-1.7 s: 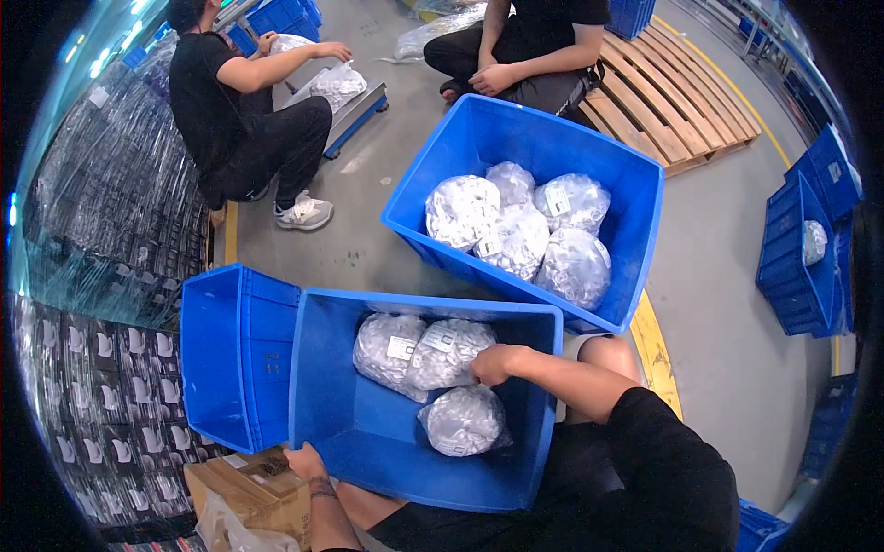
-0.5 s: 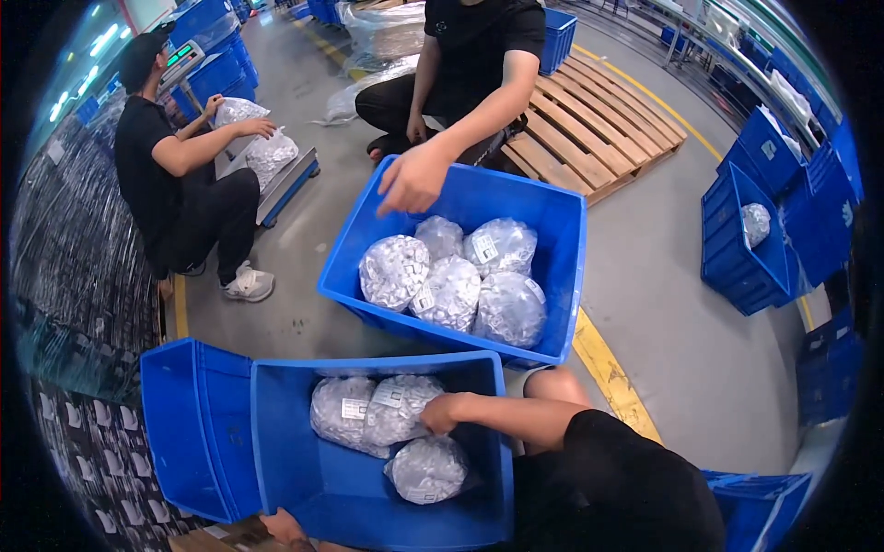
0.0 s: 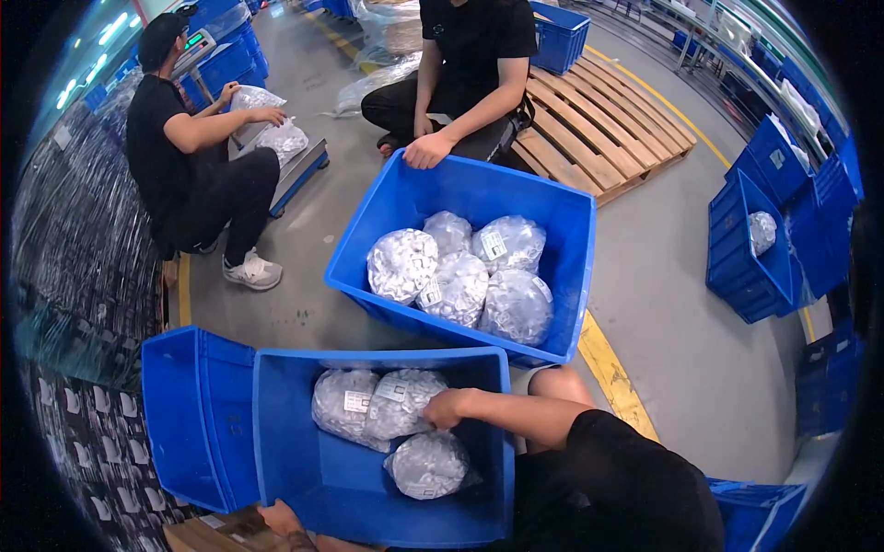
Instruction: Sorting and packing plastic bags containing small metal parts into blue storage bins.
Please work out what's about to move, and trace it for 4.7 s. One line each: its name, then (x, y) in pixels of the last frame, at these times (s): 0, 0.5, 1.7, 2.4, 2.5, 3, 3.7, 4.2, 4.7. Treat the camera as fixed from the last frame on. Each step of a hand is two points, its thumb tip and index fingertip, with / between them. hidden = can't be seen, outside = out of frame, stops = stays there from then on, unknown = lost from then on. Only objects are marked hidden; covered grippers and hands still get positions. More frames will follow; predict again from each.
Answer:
clear labeled bag of metal parts: (406, 403) (407, 402) (406, 404) (402, 406) (402, 403) (408, 406) (408, 401) (435, 401) (444, 406)
right hand: (441, 425)/(438, 425) (440, 425)/(440, 424) (438, 426)/(435, 427) (445, 424)/(438, 425) (447, 420)/(439, 422) (450, 395)/(447, 394) (411, 434)/(392, 416) (466, 418)/(467, 413) (463, 479)/(467, 474)

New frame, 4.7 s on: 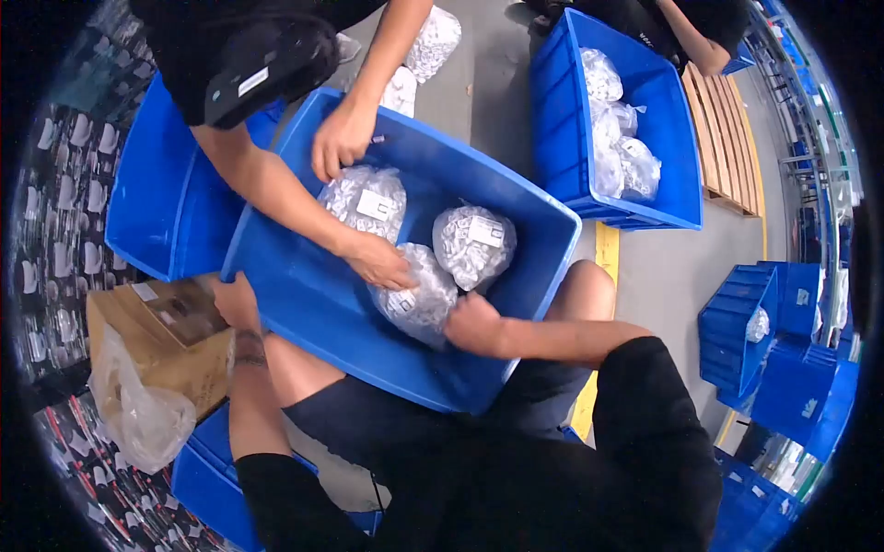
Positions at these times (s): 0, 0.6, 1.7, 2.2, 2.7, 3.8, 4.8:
blue plastic storage bin: (398, 253) (384, 265) (381, 261) stops
right hand: (457, 330)/(462, 327) (443, 355)/(445, 353) (438, 359)/(437, 351) stops

